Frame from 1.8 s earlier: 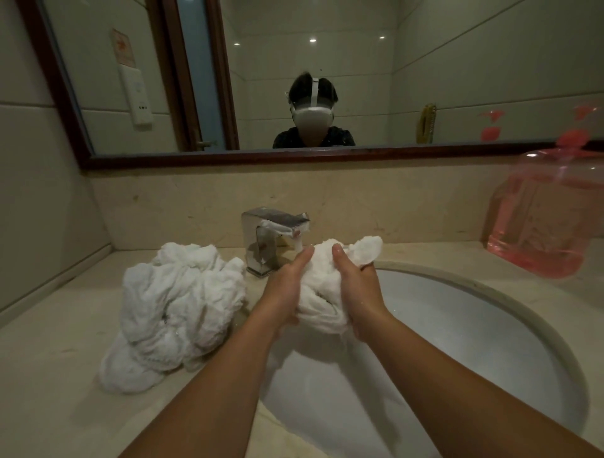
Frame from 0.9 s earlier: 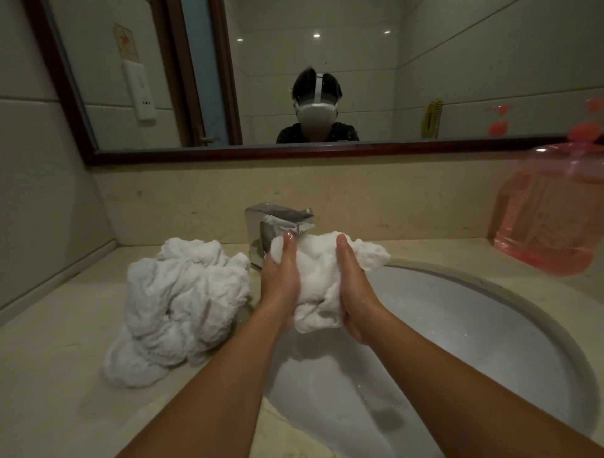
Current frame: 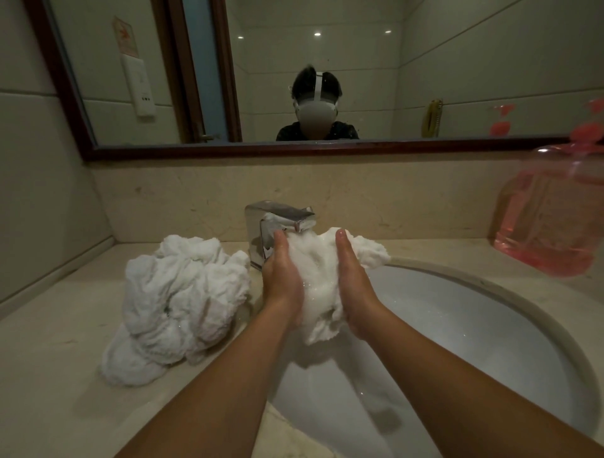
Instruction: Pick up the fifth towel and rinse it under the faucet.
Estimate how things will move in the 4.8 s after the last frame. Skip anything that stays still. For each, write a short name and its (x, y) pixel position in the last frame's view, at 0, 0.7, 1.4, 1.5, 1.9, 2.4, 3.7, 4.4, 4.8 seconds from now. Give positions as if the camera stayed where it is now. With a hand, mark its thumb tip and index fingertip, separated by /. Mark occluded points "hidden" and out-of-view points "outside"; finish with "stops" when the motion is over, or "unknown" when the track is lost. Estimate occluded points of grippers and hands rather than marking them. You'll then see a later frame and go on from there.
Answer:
white towel: (319, 278) (324, 279) (316, 277) (318, 278) (323, 266) (314, 269) (313, 273) stops
left hand: (277, 228)/(306, 244) (301, 228)/(316, 251) (279, 220)/(291, 239) (283, 223)/(294, 236) (281, 231)/(298, 252) (269, 228)/(291, 242) (270, 232)/(295, 244) (272, 232)/(294, 243) (269, 233)/(289, 245)
right hand: (335, 226)/(312, 251) (335, 225)/(326, 250) (346, 235)/(317, 276) (343, 236)/(301, 270) (363, 227)/(338, 238) (326, 231)/(342, 237) (337, 234)/(326, 242) (337, 237)/(323, 246) (335, 239)/(322, 248)

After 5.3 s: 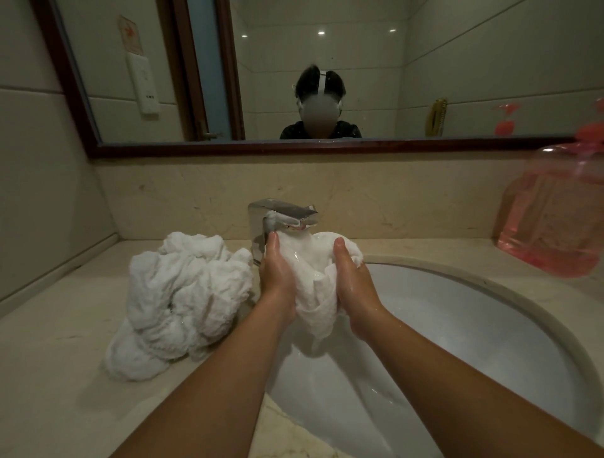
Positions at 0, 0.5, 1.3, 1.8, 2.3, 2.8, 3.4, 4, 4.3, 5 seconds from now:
left hand: (273, 231)/(293, 240) (273, 231)/(293, 240) (305, 229)/(304, 237) (293, 233)/(306, 250) (298, 227)/(303, 249) (289, 224)/(299, 239) (298, 241)/(320, 256) (307, 228)/(314, 248) (275, 230)/(324, 250) (327, 241)/(312, 251)
right hand: (339, 237)/(324, 248) (339, 238)/(322, 249) (337, 230)/(326, 242) (347, 238)/(335, 245) (331, 225)/(328, 236) (343, 235)/(331, 248) (340, 241)/(335, 246) (341, 231)/(335, 244) (337, 242)/(333, 245) (324, 243)/(328, 256)

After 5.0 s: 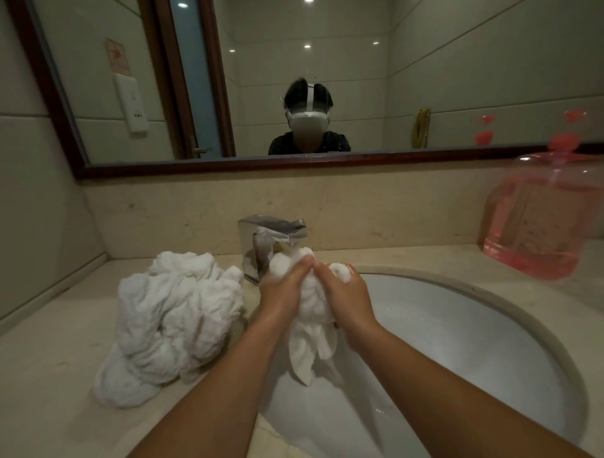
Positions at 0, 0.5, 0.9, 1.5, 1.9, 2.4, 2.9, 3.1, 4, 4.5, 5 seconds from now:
white towel: (311, 300) (305, 279) (292, 275) (320, 280) (316, 286) (309, 280) (318, 287) (316, 290) (312, 286) (325, 281) (322, 283)
left hand: (316, 255)/(303, 265) (267, 251)/(281, 258) (255, 247)/(289, 257) (319, 260)/(311, 261) (312, 273)/(307, 265) (275, 256)/(294, 259) (289, 234)/(314, 254) (299, 240)/(310, 254) (282, 250)/(288, 252) (278, 251)/(320, 277) (298, 268)/(296, 263)
right hand: (313, 257)/(318, 269) (348, 244)/(346, 272) (312, 248)/(297, 267) (326, 251)/(335, 260) (319, 255)/(323, 263) (333, 245)/(322, 268) (344, 232)/(315, 254) (323, 242)/(316, 261) (330, 250)/(332, 280) (346, 258)/(371, 269) (340, 244)/(325, 280)

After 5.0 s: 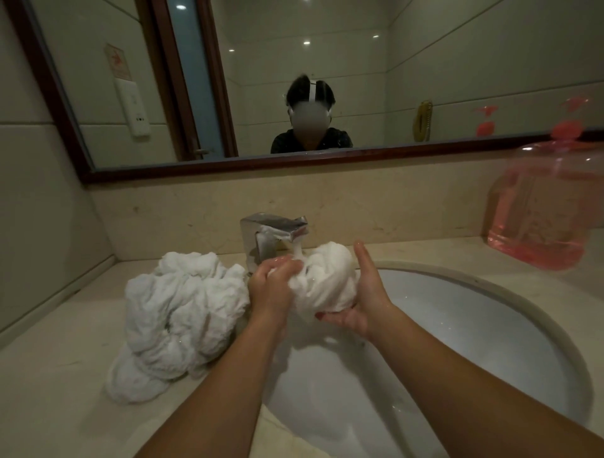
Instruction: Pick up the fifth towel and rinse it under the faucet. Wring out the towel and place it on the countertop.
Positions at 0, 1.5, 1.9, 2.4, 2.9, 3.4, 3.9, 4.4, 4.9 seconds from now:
white towel: (325, 280) (310, 307) (303, 297) (318, 287) (375, 124) (351, 35) outside outside outside
chrome faucet handle: (301, 219) (301, 219) (292, 205) (289, 179) stops
left hand: (301, 265)/(298, 260) (304, 261)/(322, 274) (289, 234)/(295, 275) (294, 242)/(293, 271) (318, 73)/(307, 118) outside outside outside outside
right hand: (341, 239)/(329, 276) (328, 247)/(320, 259) (314, 188)/(303, 220) (335, 235)/(321, 259) (396, 50)/(431, 73) outside outside outside outside

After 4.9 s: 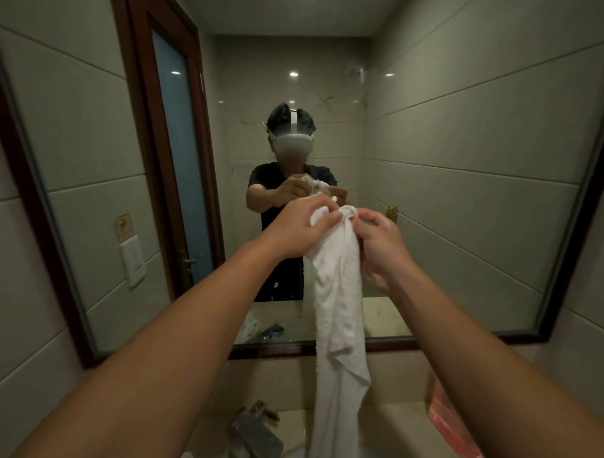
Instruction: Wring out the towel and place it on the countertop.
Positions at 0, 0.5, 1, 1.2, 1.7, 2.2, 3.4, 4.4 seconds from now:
white towel: (338, 326) (341, 319) (342, 352) (342, 350) (355, 315) (344, 342) (350, 379) (355, 378)
left hand: (343, 209)/(340, 213) (345, 185)/(342, 195) (328, 200)/(325, 207) (384, 250)/(357, 230) (360, 174)/(354, 190) (326, 302)/(348, 311) (339, 292)/(335, 299) (376, 304)/(348, 298)
right hand: (346, 217)/(346, 213) (361, 260)/(353, 263) (371, 214)/(359, 220) (354, 198)/(344, 198) (327, 307)/(334, 289) (335, 261)/(333, 271) (346, 292)/(374, 322) (381, 384)/(385, 419)

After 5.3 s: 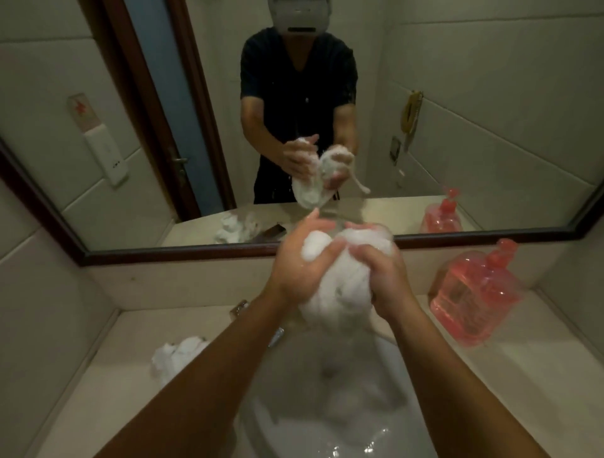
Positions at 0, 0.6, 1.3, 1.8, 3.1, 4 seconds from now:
white towel: (342, 279) (363, 316) (353, 331) (353, 349) (382, 348) (382, 337)
left hand: (342, 241)/(330, 220) (352, 268)/(359, 276) (358, 281)/(361, 295) (357, 310)/(352, 309) (372, 294)/(375, 311) (375, 302)/(371, 307)
right hand: (353, 245)/(353, 228) (391, 300)/(349, 319) (388, 344)/(348, 335) (336, 373)/(367, 337) (414, 376)/(365, 362) (375, 370)/(392, 323)

